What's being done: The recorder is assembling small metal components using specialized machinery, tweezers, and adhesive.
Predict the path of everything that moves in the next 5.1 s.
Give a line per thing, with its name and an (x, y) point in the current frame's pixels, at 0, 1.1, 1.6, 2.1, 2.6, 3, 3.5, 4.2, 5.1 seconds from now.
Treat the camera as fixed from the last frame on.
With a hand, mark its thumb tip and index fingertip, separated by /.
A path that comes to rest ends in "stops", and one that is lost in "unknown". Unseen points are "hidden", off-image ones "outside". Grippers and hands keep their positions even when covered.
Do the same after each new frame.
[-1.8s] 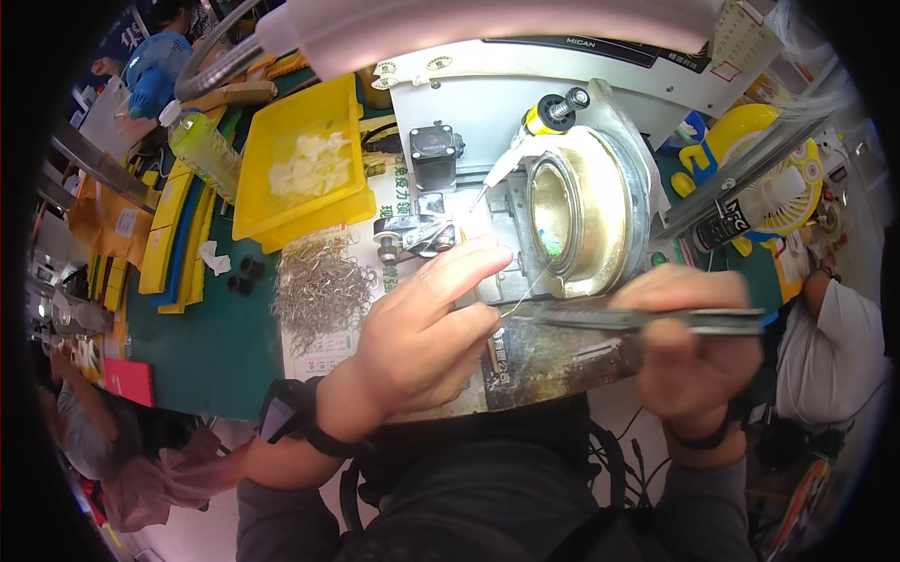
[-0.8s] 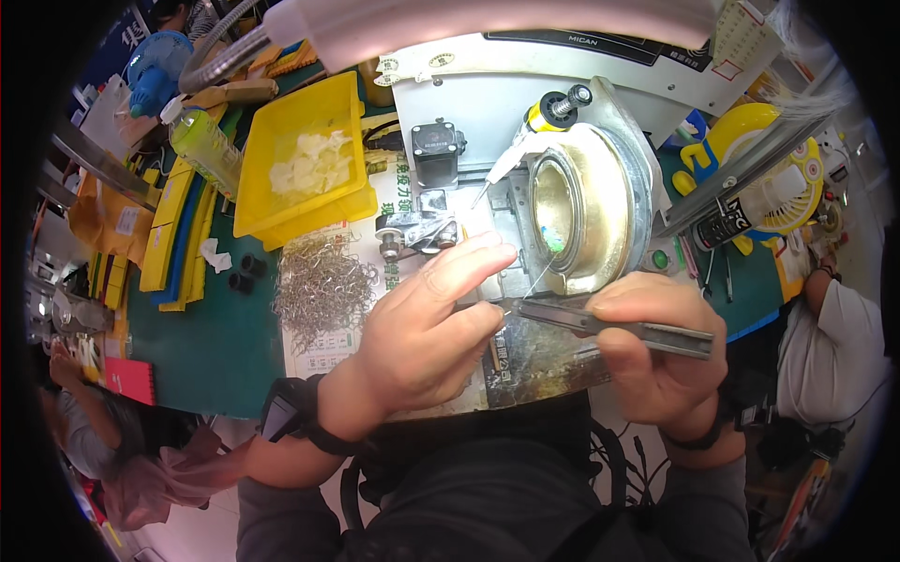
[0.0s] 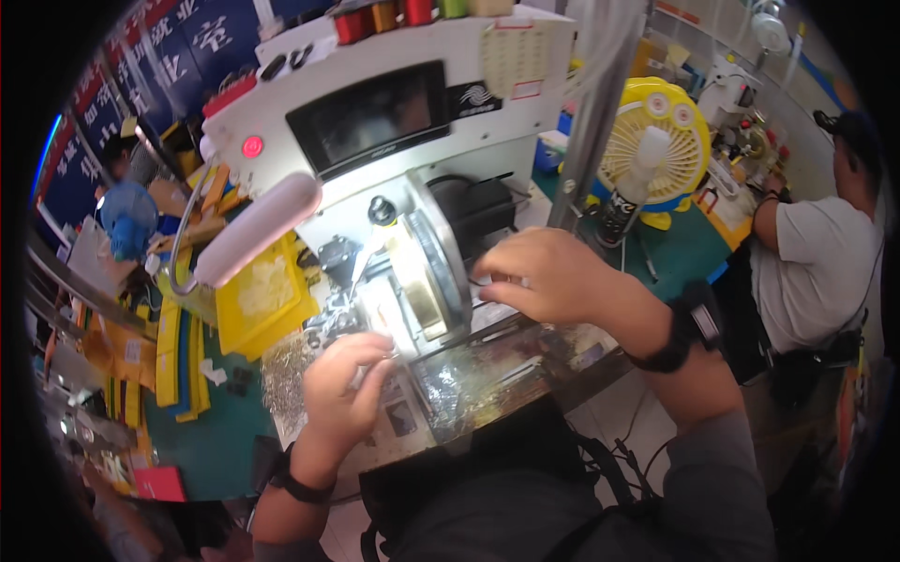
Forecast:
metal hook with tied line: hidden hidden (478, 360) (449, 347) (396, 396) (411, 392) (425, 388) (444, 397) (631, 344)
left hand: (389, 367)/(383, 361) (447, 363)/(463, 377) (438, 343)/(469, 335) (433, 368)/(426, 364) (378, 358)/(381, 358) (392, 382)/(387, 381) (421, 396)/(419, 388) (431, 404)/(426, 396) (594, 377)/(625, 335)
right hand: (499, 287)/(488, 254) (570, 277)/(572, 256) (510, 360)/(503, 351) (507, 340)/(500, 318) unknown

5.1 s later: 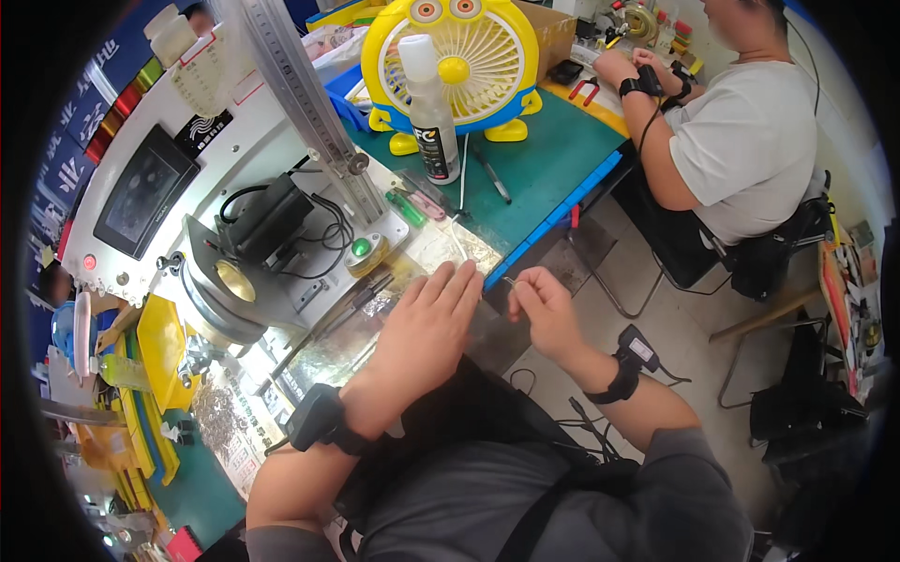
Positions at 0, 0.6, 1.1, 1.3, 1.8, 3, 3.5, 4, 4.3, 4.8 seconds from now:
metal tweezers: (342, 312) (342, 312) (342, 312) (351, 330) (319, 424) (349, 442) (352, 436) (362, 442) stops
small flat sharpening stone: hidden hidden hidden hidden hidden hidden (444, 190) (447, 157) (446, 139) (369, 355)
left hand: (462, 333)/(477, 277) (447, 369)/(454, 308) (385, 476)/(383, 447) (363, 477)/(360, 447) (322, 445)/(352, 432) (346, 452)/(382, 445) (350, 450)/(388, 443) (357, 447)/(393, 441) (354, 449)/(389, 441) (362, 438)/(389, 436)
right hand: (516, 284)/(512, 287) (520, 294)/(518, 293) (377, 313)/(370, 301) (371, 333)/(368, 324) (426, 221)/(429, 217) (466, 186)/(476, 184) (446, 198)/(455, 188) (457, 163)/(460, 161) (453, 167)/(450, 160) (389, 366)/(364, 356)

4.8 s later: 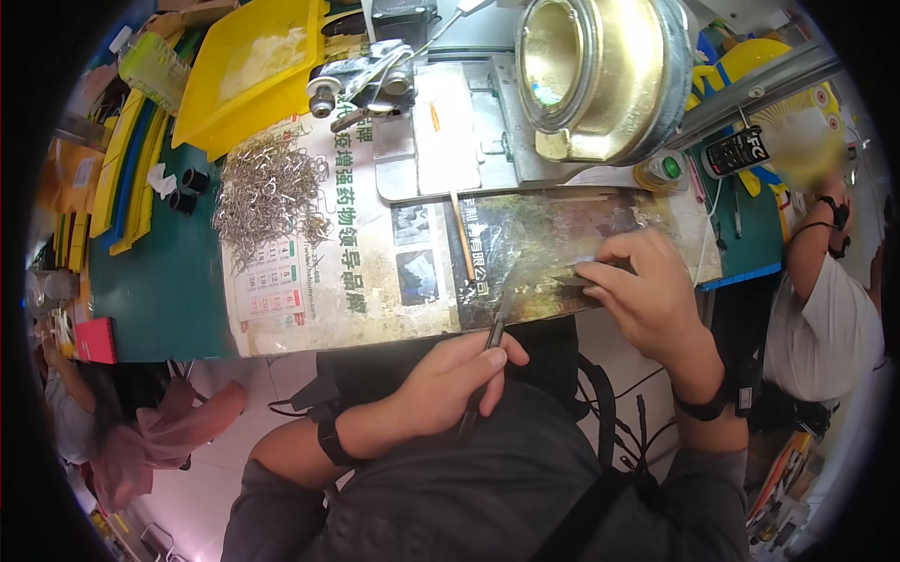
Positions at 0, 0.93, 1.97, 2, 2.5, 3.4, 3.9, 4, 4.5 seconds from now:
metal tweezers: (489, 351) (494, 351) (498, 366) (498, 366) (496, 375) stops
small flat sharpening stone: (588, 267) (514, 319) (542, 318) (539, 320) (528, 327) (533, 317) (530, 319) (530, 324) (529, 305)
right hand: (596, 292)/(590, 266) (530, 318)/(528, 308) (555, 316)/(557, 316) (553, 318)/(553, 317) (547, 333)/(544, 325) (545, 314)/(549, 314) (543, 321)/(546, 323) (543, 320)/(547, 323) (542, 308)/(547, 308)

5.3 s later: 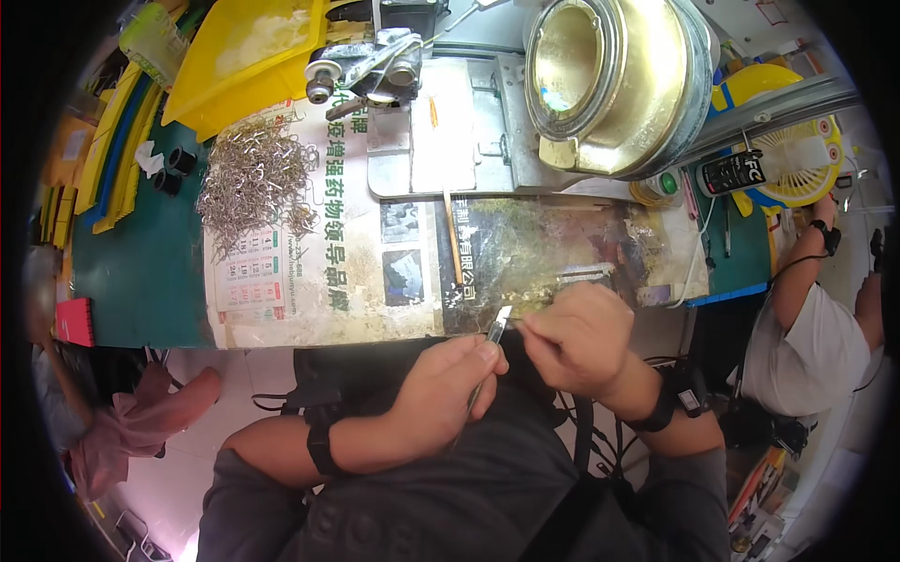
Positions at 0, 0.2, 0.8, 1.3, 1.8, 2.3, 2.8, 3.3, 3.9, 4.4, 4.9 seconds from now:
metal tweezers: (482, 370) (485, 370) (480, 368) (456, 386) (457, 382) (496, 348) (612, 249) stops
small flat sharpening stone: (516, 320) (514, 314) (519, 308) (668, 262) (713, 179) hidden hidden hidden hidden hidden hidden
small metal hook: hidden hidden hidden hidden hidden hidden hidden hidden (315, 306) (398, 241) (422, 69)
left hand: (490, 342)/(501, 371) (493, 343)/(503, 373) (490, 341)/(502, 369) (472, 362)/(479, 391) (475, 363)/(478, 390) (526, 375)/(535, 341) (292, 339)/(301, 308) (230, 290)/(234, 275) (301, 328)/(298, 308) (385, 252)/(380, 255) (318, 122)/(306, 116)
right hand: (527, 327)/(531, 324) (530, 320)/(535, 319) (533, 317)/(538, 318) (671, 262)/(682, 251) (714, 196)/(717, 185) (530, 379)/(534, 340) (614, 261)/(622, 239) (343, 329)/(334, 286) (393, 309)/(399, 295) (406, 273)/(429, 252) (449, 64)/(438, 83)

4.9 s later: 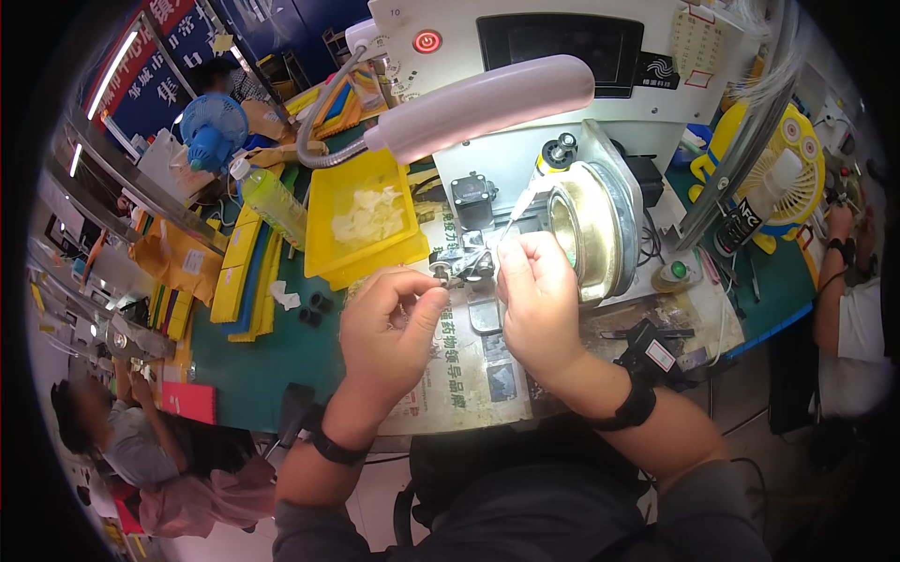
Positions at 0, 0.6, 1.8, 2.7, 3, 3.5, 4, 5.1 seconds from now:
thin clear fishing line: hidden hidden (748, 133) hidden hidden (554, 268) (432, 254) hidden
left hand: (441, 293)/(432, 289) (463, 293)/(450, 295) (459, 352)/(455, 324) (542, 437)/(541, 425) (481, 386)/(483, 386) (553, 287)/(549, 264) (413, 262)/(418, 270) (417, 277)/(415, 292)
right hand: (505, 248)/(501, 259) (496, 247)/(495, 253) (771, 148)/(753, 149) (560, 445)/(548, 412) (666, 260)/(658, 272) (584, 240)/(576, 233) (623, 210)/(627, 206) (734, 243)/(731, 252)

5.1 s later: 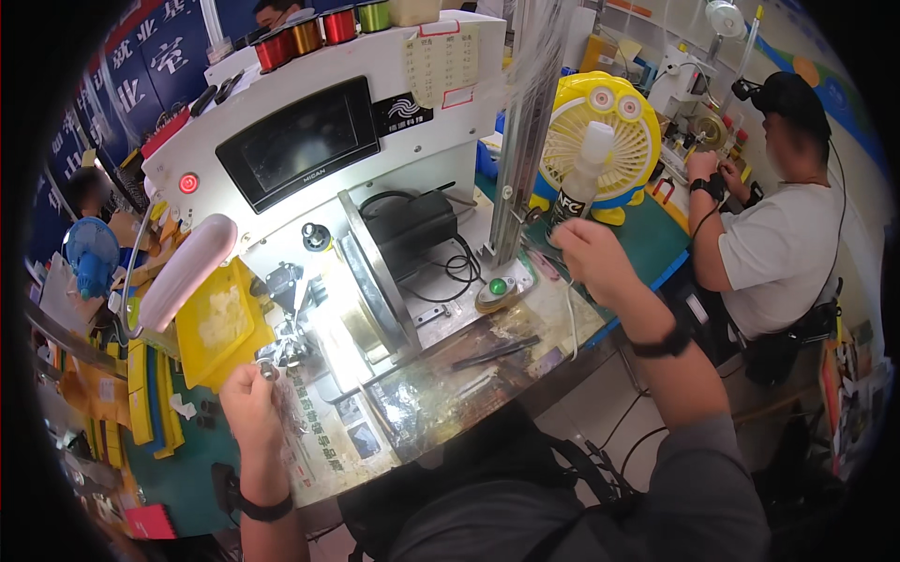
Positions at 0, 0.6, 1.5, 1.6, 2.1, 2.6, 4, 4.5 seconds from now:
thin clear fishing line: hidden hidden (306, 332) (305, 332) (302, 330) (318, 353) (330, 368) (299, 342)
left hand: (267, 367)/(270, 380) (271, 369)/(276, 382) (305, 366)/(303, 365) (308, 369)/(305, 368) (251, 318)/(261, 311) (297, 353)/(292, 357) (305, 367)/(298, 362) (299, 422)/(290, 418)
right hand: (562, 235)/(563, 245) (630, 344)/(631, 336) (307, 326)/(308, 334) (307, 324)/(308, 332) (321, 338)/(312, 344) (337, 348)/(331, 363) (348, 359)/(340, 378) (320, 354)/(309, 341)

